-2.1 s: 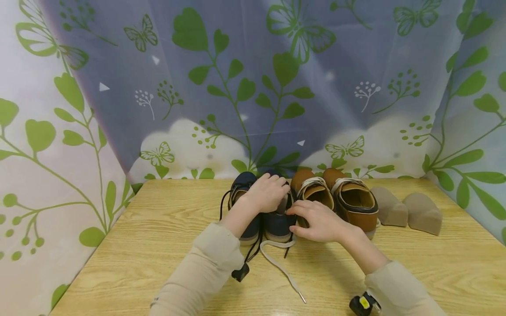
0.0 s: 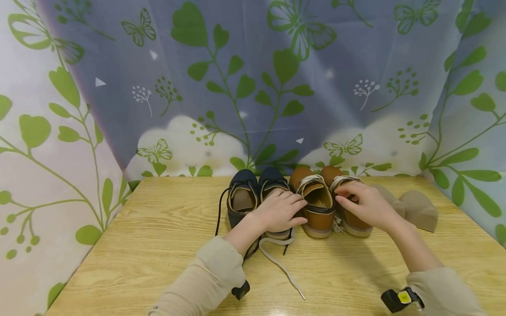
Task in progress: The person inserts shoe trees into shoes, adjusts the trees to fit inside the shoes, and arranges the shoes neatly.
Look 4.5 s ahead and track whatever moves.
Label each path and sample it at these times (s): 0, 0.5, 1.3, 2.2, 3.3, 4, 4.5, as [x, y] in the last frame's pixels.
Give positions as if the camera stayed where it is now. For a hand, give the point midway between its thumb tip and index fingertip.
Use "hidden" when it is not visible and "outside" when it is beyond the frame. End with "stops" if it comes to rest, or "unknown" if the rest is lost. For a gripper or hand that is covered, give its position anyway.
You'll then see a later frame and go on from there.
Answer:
right hand: [332, 194] [367, 182] [386, 196] [383, 209] [387, 208] [388, 206] [396, 201]

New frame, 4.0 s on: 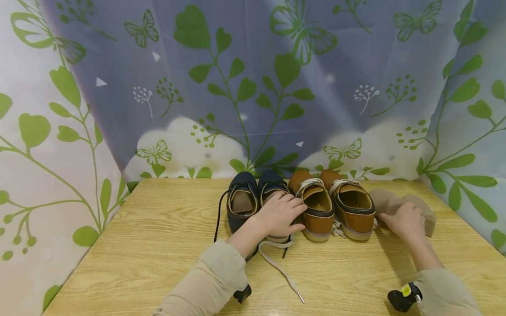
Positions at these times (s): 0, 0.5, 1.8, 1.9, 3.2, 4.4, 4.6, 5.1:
beige shoe tree: [385, 204] [392, 202] [398, 189] [398, 188] [375, 180] [355, 193] [351, 193] [344, 195]
right hand: [387, 210] [395, 205] [401, 192] [401, 191] [381, 184] [362, 187] [358, 187] [353, 188]

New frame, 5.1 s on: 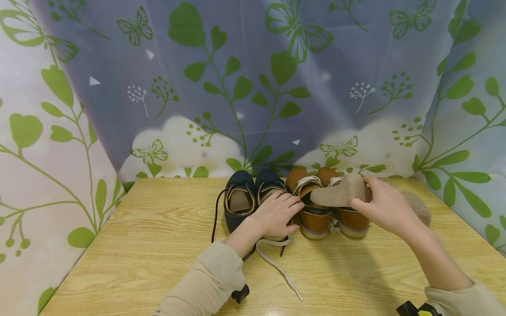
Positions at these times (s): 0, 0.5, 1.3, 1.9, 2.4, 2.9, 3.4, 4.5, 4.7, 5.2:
beige shoe tree: [340, 193] [332, 193] [327, 192] [325, 193] [324, 195] [324, 195] [321, 195] stops
right hand: [350, 185] [341, 186] [335, 184] [334, 185] [332, 189] [329, 190] [327, 191] [324, 193] stops

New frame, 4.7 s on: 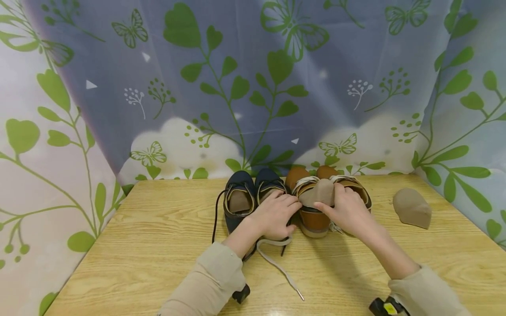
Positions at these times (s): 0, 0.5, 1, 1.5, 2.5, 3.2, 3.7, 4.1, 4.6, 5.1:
beige shoe tree: [319, 193] [317, 193] [316, 193] [313, 193] [309, 193] stops
right hand: [323, 191] [321, 191] [319, 191] [315, 190] [311, 190] [309, 191] [309, 191] stops

